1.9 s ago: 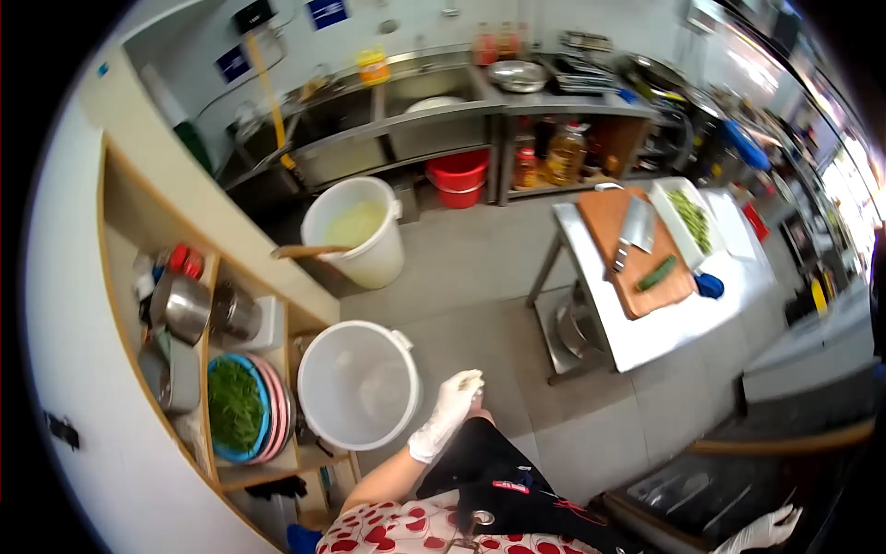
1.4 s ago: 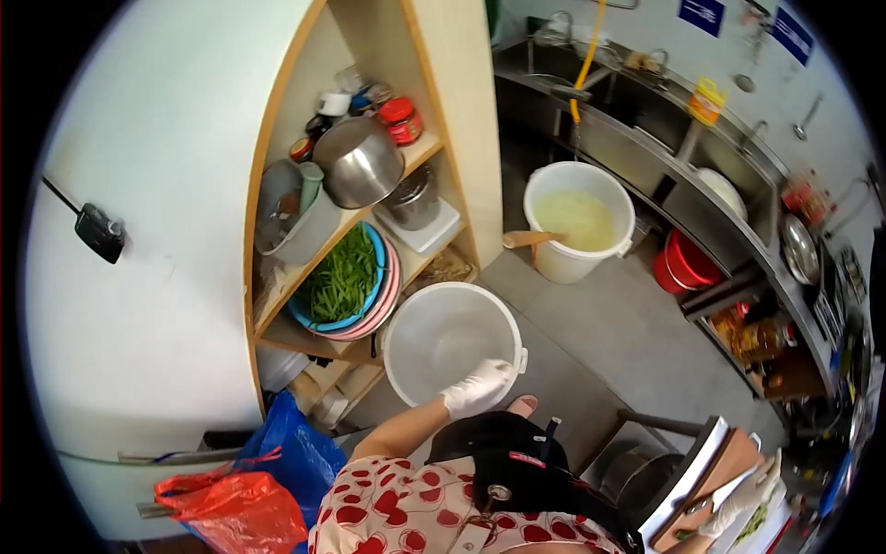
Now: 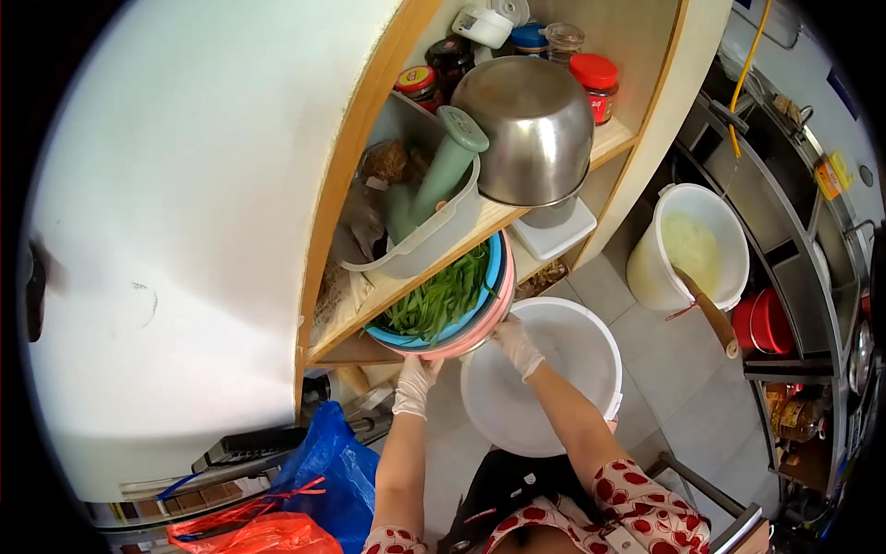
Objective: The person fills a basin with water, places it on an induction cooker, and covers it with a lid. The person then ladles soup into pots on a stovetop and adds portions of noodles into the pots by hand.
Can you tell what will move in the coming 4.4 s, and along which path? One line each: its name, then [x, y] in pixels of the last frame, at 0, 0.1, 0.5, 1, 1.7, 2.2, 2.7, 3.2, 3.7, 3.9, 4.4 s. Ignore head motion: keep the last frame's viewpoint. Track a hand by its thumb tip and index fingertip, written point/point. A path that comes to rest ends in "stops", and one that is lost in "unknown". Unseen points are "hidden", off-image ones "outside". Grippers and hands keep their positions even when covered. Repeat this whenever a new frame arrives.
large steel basin: hidden [482, 346] [500, 337] [527, 315] [554, 335] [614, 410] [717, 422] [772, 392] [813, 362] [829, 354] [875, 302]
stack of blue and pink colanders with greens: [446, 295] [446, 295] [451, 292] [455, 300] [451, 304] [444, 292] [450, 274] stops
left hand: [417, 339]/[425, 338] [418, 339]/[423, 338] [409, 331]/[416, 329] [410, 346]/[416, 339] [402, 355]/[407, 346] [406, 339]/[414, 332] [459, 388]/[448, 382] [741, 353]/[745, 333] [768, 343]/[768, 338] [783, 324]/[786, 321] [869, 296]/[864, 289]
right hand: [486, 322]/[489, 312] [489, 321]/[491, 313] [509, 309]/[509, 306] [541, 302]/[549, 302] [605, 313]/[612, 310] [674, 422]/[674, 422] [749, 454]/[746, 456] [788, 427]/[785, 427] [830, 404]/[829, 401] [849, 408]/[839, 411] unknown

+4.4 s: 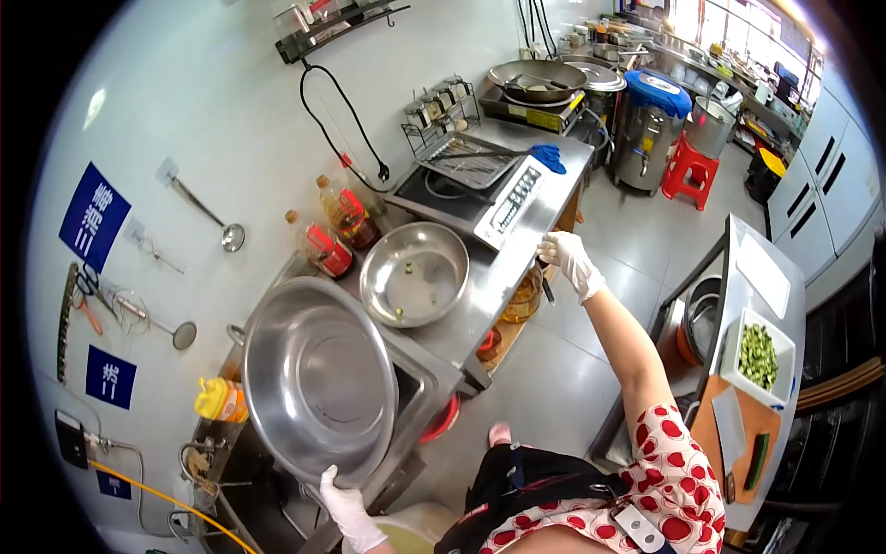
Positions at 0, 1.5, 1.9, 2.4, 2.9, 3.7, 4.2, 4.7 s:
large steel basin: [320, 381] [333, 296] [339, 322] [325, 482] outside outside outside outside
shallow steel pan with cucumber bits: [414, 274] [414, 274] [414, 274] [410, 277] [303, 422] [283, 489] [304, 505] [303, 505]
rectangular steel tray with utensils: [468, 161] [504, 128] [504, 133] [504, 133] hidden hidden hidden hidden
left hand: [330, 469]/[325, 458] [394, 348]/[380, 349] [398, 353]/[385, 370] [406, 526]/[398, 528] outside outside outside outside
right hand: [548, 233]/[542, 237] [537, 138]/[540, 139] [519, 115]/[521, 119] [461, 277]/[458, 278] [331, 392]/[335, 395] [307, 484]/[311, 486] [327, 494]/[334, 495] [374, 508]/[374, 498]

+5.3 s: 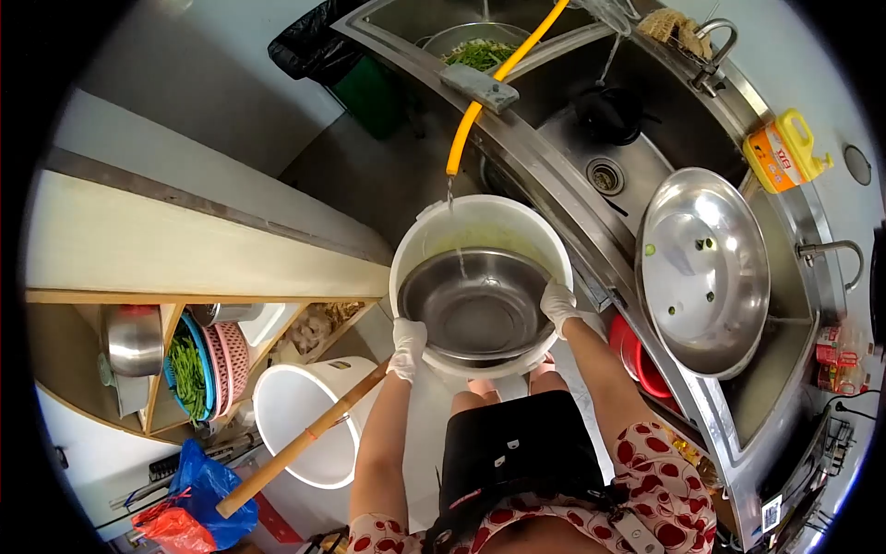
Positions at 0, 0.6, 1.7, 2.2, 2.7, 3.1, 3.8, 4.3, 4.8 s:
long wooden stick: [305, 438] [305, 438] [267, 503] [326, 483] [331, 459] stops
left hand: [418, 324]/[413, 325] [414, 308]/[410, 320] outside outside [354, 395]/[349, 392] [439, 333]/[415, 328] [433, 326]/[420, 330] [437, 329]/[418, 329] [440, 330]/[426, 327]
right hand: [549, 286]/[554, 282] [545, 276]/[552, 273] [543, 260]/[551, 279] [537, 260]/[546, 272] [536, 267]/[543, 262] [541, 269]/[541, 248] stops

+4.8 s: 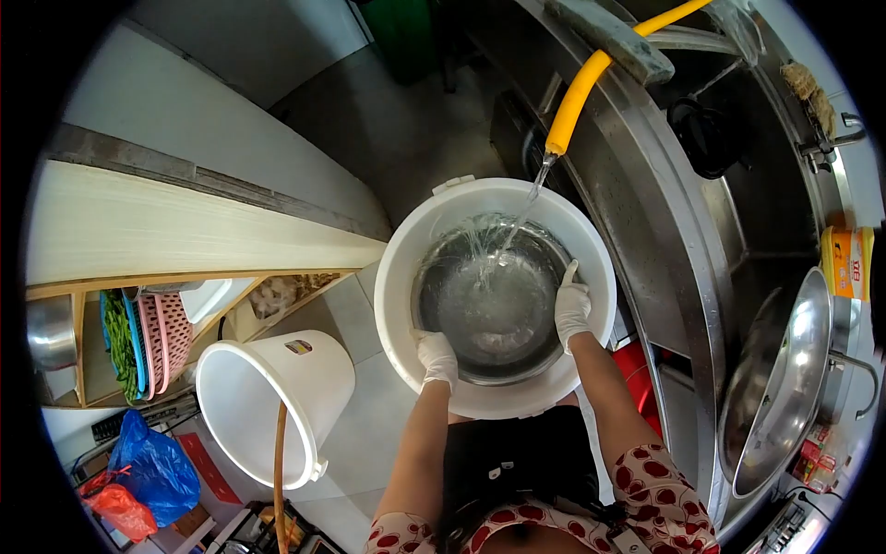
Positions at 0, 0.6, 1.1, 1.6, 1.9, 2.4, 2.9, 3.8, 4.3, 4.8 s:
large steel basin: [494, 299] [493, 298] [493, 297] [492, 296] [492, 295] [493, 300] [499, 304] [511, 404] [552, 511] outside
left hand: [431, 338]/[413, 330] [436, 340]/[431, 338] [432, 331]/[425, 328] [434, 336]/[435, 340] [434, 337]/[432, 339] [418, 324]/[424, 332] [395, 351]/[407, 349] [369, 402]/[389, 391] [460, 510]/[464, 479] outside
right hand: [572, 290]/[577, 259] [570, 291]/[577, 259] [571, 290]/[575, 259] [569, 289]/[573, 260] [570, 288]/[573, 259] [564, 278]/[573, 280] [581, 287]/[588, 287] [601, 428]/[598, 431] [583, 531]/[577, 528] outside

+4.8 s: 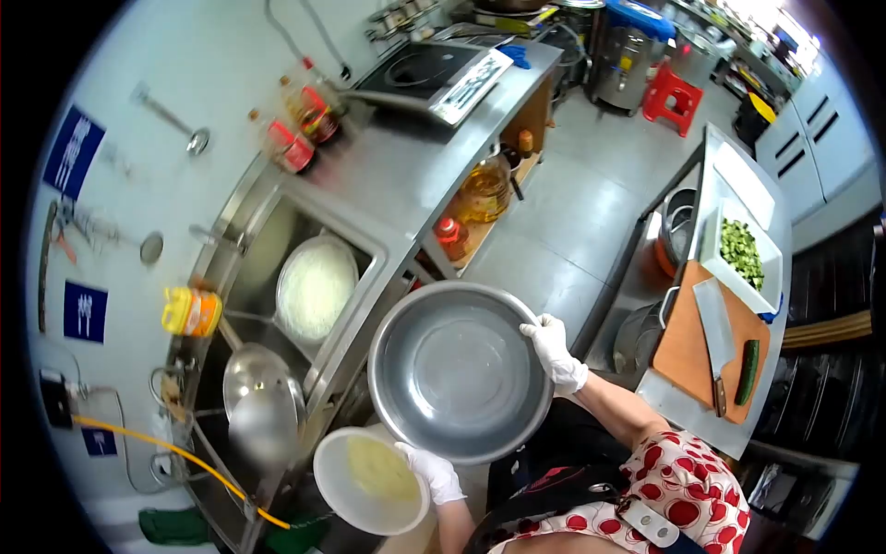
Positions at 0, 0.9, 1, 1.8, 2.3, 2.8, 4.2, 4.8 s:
large steel basin: [460, 371] [434, 182] [422, 174] [344, 189] [339, 194] [343, 235] stops
blue cloth: [515, 55] [515, 55] [515, 55] [515, 55] [515, 55] [507, 57] [365, 124] [365, 124]
black ladle with grey handle: hidden [425, 78] [425, 78] [425, 78] [425, 78] [425, 78] [413, 75] [482, 51]
left hand: [391, 448]/[399, 436] [343, 223]/[361, 223] [335, 217]/[354, 216] [299, 265]/[314, 266] [293, 263]/[308, 268] [298, 270]/[313, 277] [294, 273]/[308, 278] [294, 268]/[309, 271]
right hand: [523, 327]/[529, 331] [512, 163]/[516, 166] [498, 154]/[503, 157] [390, 136]/[394, 136] [385, 141]/[392, 149] [517, 69]/[515, 58] [417, 64]/[417, 52] [486, 47]/[485, 46]

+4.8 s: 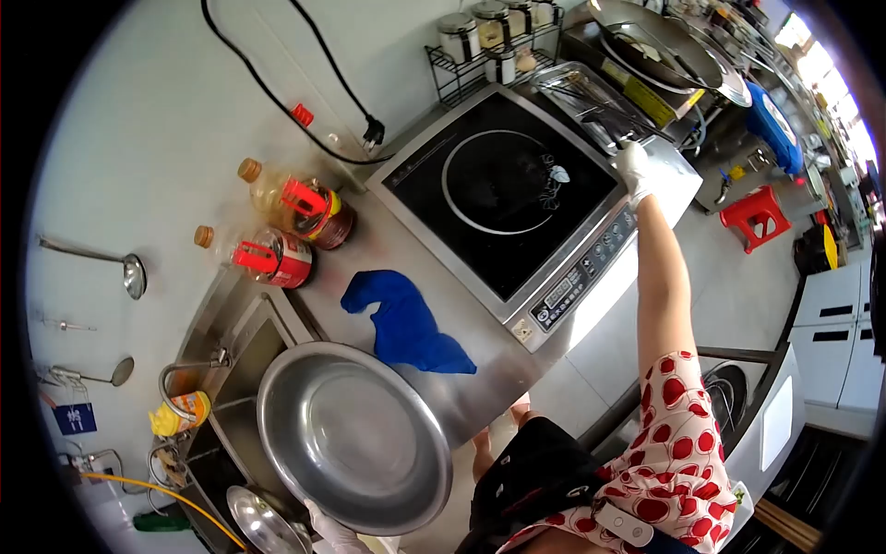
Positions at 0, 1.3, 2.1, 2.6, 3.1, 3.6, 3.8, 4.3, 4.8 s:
large steel basin: [354, 438] [353, 448] [393, 396] [386, 371] [394, 379] [404, 423] [402, 444] [466, 332] [536, 149]
left hand: [305, 501]/[318, 486] [304, 492]/[316, 483] [309, 411]/[326, 408] [304, 393]/[321, 390] [310, 400]/[324, 393] [312, 423]/[327, 419] [296, 435]/[314, 428] [306, 361]/[331, 358] [384, 221]/[409, 231]
right hand: [618, 148]/[615, 141] [408, 393]/[414, 378] [507, 341]/[505, 324] [496, 321]/[495, 309] [508, 325]/[507, 314] [527, 385]/[526, 372] [539, 396]/[536, 385] [612, 249]/[602, 242] [630, 110]/[624, 117]

